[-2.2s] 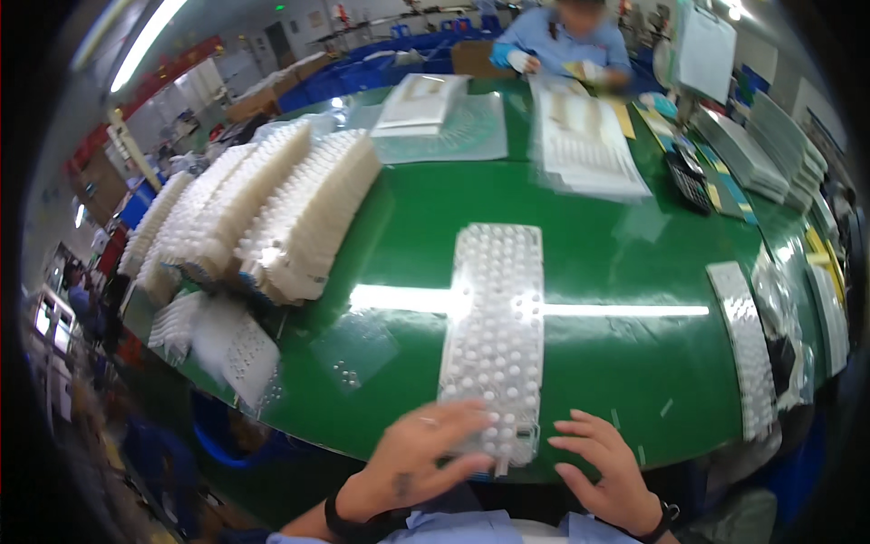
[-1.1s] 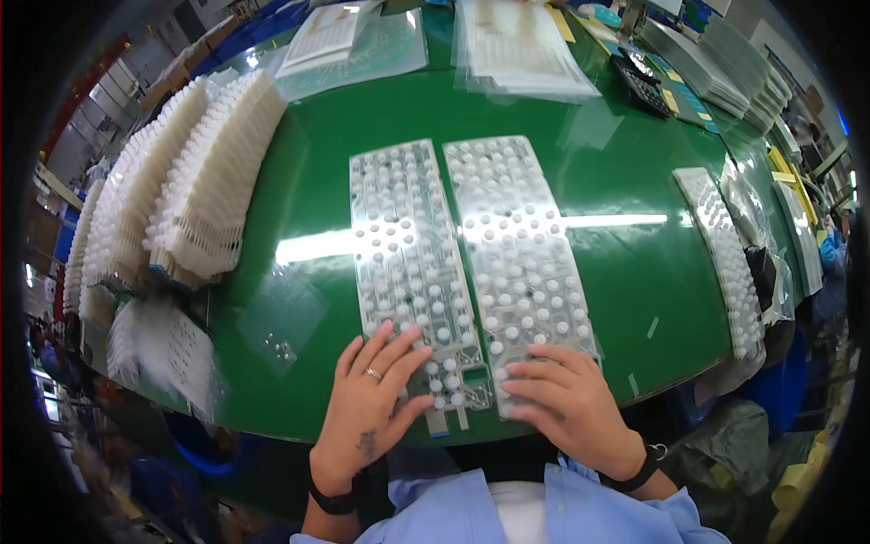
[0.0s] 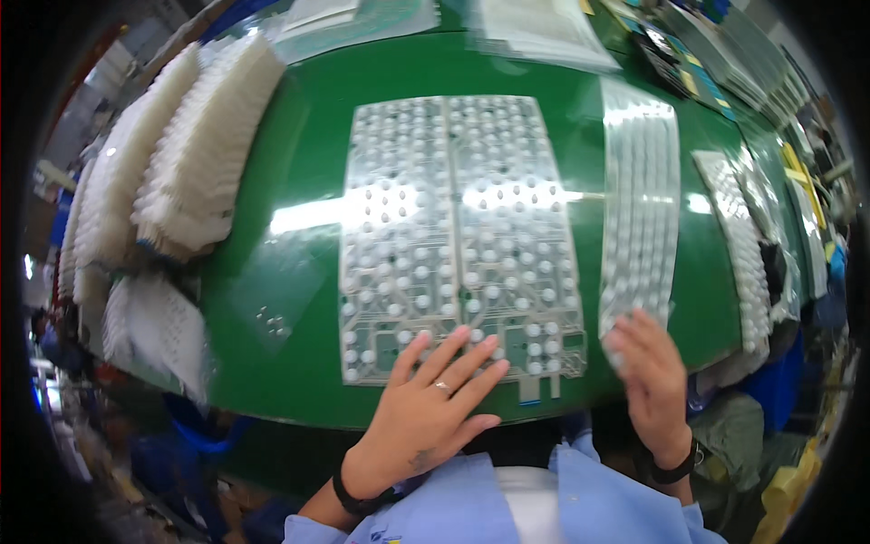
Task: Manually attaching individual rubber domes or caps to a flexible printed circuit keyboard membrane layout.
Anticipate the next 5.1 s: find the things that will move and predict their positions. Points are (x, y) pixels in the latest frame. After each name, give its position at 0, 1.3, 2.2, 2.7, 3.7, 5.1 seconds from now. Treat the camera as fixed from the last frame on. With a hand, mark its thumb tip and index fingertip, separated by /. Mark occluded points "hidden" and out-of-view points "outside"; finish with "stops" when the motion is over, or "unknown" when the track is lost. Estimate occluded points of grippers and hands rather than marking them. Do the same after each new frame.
keyboard membrane sheet with white domes: (639, 218) (600, 255) (600, 255) (595, 255) (599, 258) (619, 244)
keyboard membrane sheet with white domes: (514, 231) (487, 223) stops
keyboard membrane sheet with white domes: (398, 234) (381, 212) stops
clear film of small dome stickers: (272, 310) (594, 445) (625, 424) (570, 438) (571, 448) (615, 430)
left hand: (492, 424)/(504, 364) (577, 450)/(574, 438) (610, 438)/(603, 427) (563, 435)/(541, 424) (561, 438)/(539, 428) (583, 443)/(575, 424)
right hand: (622, 371)/(613, 341) (596, 452)/(599, 437) (630, 434)/(641, 418) (668, 354)/(669, 348) (654, 344)/(657, 339) (664, 350)/(670, 329)

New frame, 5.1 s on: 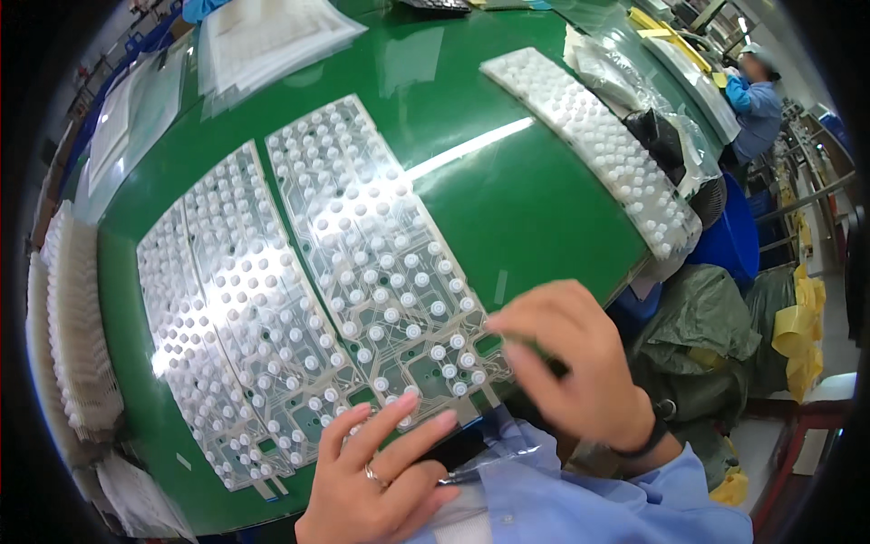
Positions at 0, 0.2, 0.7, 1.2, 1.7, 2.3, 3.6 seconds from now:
keyboard membrane sheet with white domes: (377, 258) (389, 247) (380, 233) (375, 237) (390, 257) stops
clear film of small dome stickers: (489, 460) (497, 439) (508, 428) (535, 390) (464, 461) (454, 464) hidden
left hand: (452, 486)/(429, 472) (462, 437)/(441, 424) (479, 421)/(458, 412) (503, 399)/(484, 390) (418, 469)/(398, 468) (424, 465)/(404, 462) unknown
right hand: (511, 350)/(502, 326) (515, 330)/(513, 310) (509, 318)/(514, 314) (569, 366)/(576, 357) (531, 332)/(533, 326) (521, 336)/(524, 326) (515, 335)/(518, 328)

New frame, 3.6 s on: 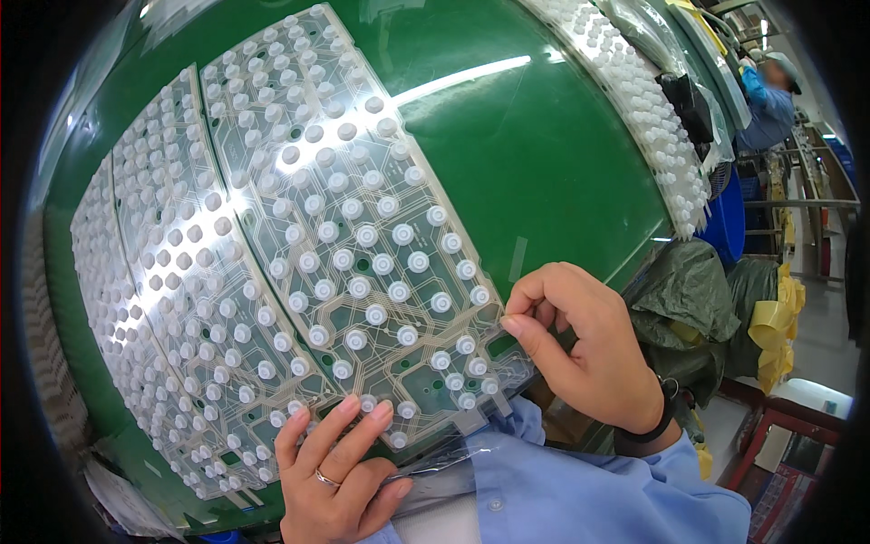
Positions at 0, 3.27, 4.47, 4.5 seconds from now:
clear film of small dome stickers: hidden (443, 419) (477, 480) (479, 480)

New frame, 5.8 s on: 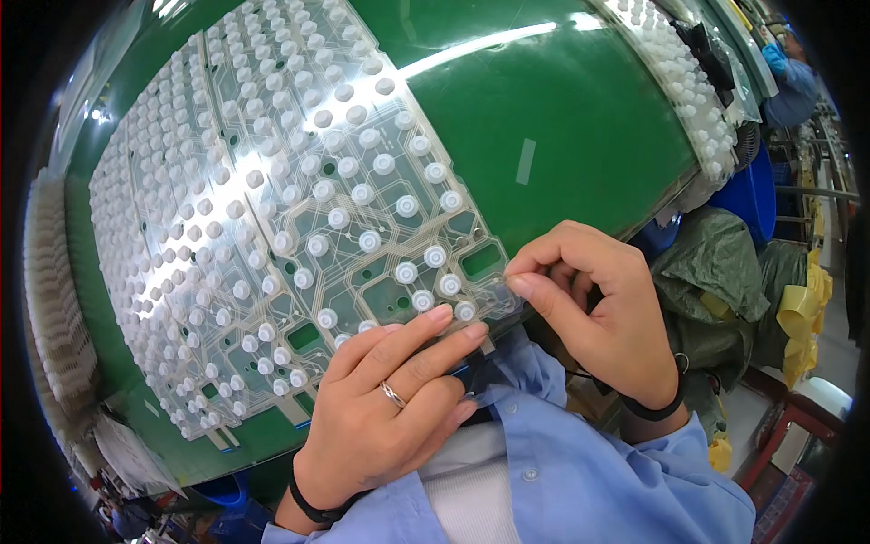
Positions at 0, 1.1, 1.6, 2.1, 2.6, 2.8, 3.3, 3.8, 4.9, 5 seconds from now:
keyboard membrane sheet with white domes: (351, 163) (351, 163) (351, 163) (351, 163) (351, 163) (351, 163) (314, 115) (384, 70) (348, 119) (348, 119)
clear film of small dome stickers: (487, 384) (486, 386) (486, 375) (494, 380) (271, 441) (220, 446) (152, 446) hidden hidden hidden
clear film of small dome stickers: hidden hidden hidden hidden hidden hidden hidden (140, 467) (363, 465) (370, 459)
left hand: (465, 403)/(440, 401) (460, 403)/(434, 407) (455, 402)/(438, 402) (458, 403)/(442, 403) (468, 407)/(442, 399) (214, 466)/(204, 454) (136, 464)/(126, 460) (130, 468)/(127, 462) (349, 472)/(322, 442) (351, 474)/(330, 449)
right hand: (523, 281)/(526, 275) (521, 280)/(523, 274) (532, 295)/(525, 274) (520, 289)/(527, 258) (557, 223)/(550, 203) (524, 258)/(516, 224) (437, 280)/(420, 206) (516, 233)/(500, 172) (385, 455)/(350, 429) (395, 452)/(363, 428)

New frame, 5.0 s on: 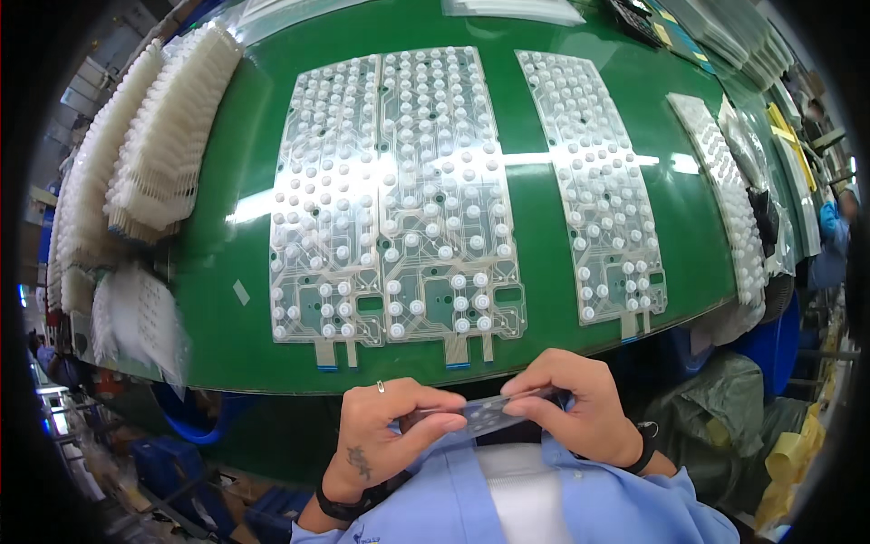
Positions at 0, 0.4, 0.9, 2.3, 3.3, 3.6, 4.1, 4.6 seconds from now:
keyboard membrane sheet with white domes: (443, 193) (443, 193) (460, 198) (465, 219) stops
clear film of small dome stickers: (489, 412) (494, 413) (506, 400) hidden (527, 422) (528, 418) (542, 389) (515, 397)
left hand: (458, 425)/(454, 396) (453, 428)/(441, 408) (494, 409)/(469, 394) unknown
right hand: (512, 411)/(503, 380) (534, 404)/(529, 378) (612, 308)/(610, 297) (558, 310)/(557, 307) (566, 323)/(561, 307) (559, 324)/(558, 308) (573, 327)/(577, 291) (556, 398)/(562, 359)

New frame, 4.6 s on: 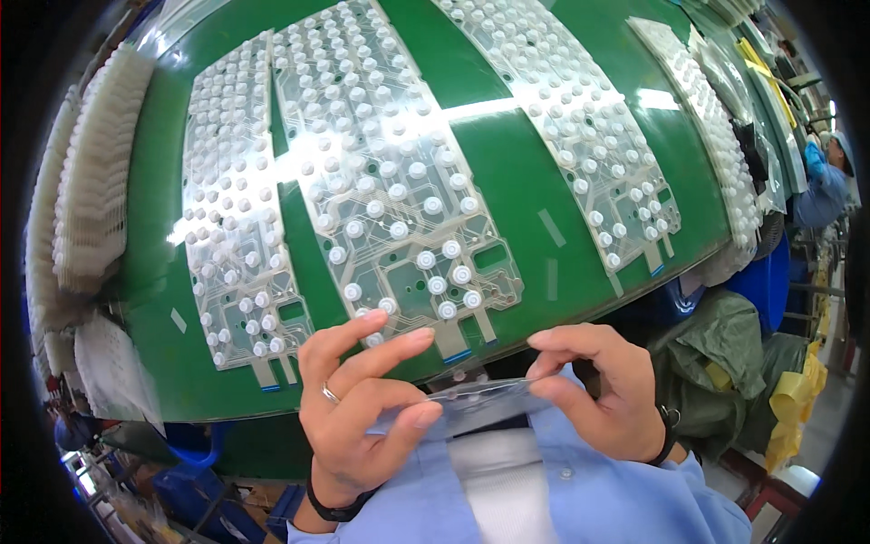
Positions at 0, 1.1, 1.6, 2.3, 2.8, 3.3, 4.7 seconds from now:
keyboard membrane sheet with white domes: (381, 177) (405, 182) (404, 184) (404, 184) (445, 216) (568, 116) (588, 128)
keyboard membrane sheet with white domes: (234, 211) (234, 211) (234, 211) (234, 211) (234, 211) (234, 184) (317, 194)
clear film of small dome stickers: (478, 401) (483, 412) (484, 410) (485, 411) (517, 439) (323, 393) (463, 409)
left hand: (442, 402)/(414, 402) (460, 425)/(422, 416) (462, 425)/(422, 418) (462, 429)/(422, 418) (485, 464)/(462, 448) (279, 396)/(275, 393) (446, 412)/(407, 411)
right hand: (531, 395)/(531, 349) (543, 270)/(541, 264) (544, 271)/(540, 263) (541, 271)/(542, 248) (577, 363)/(557, 343) (679, 225)/(705, 178) (487, 292)/(481, 282)

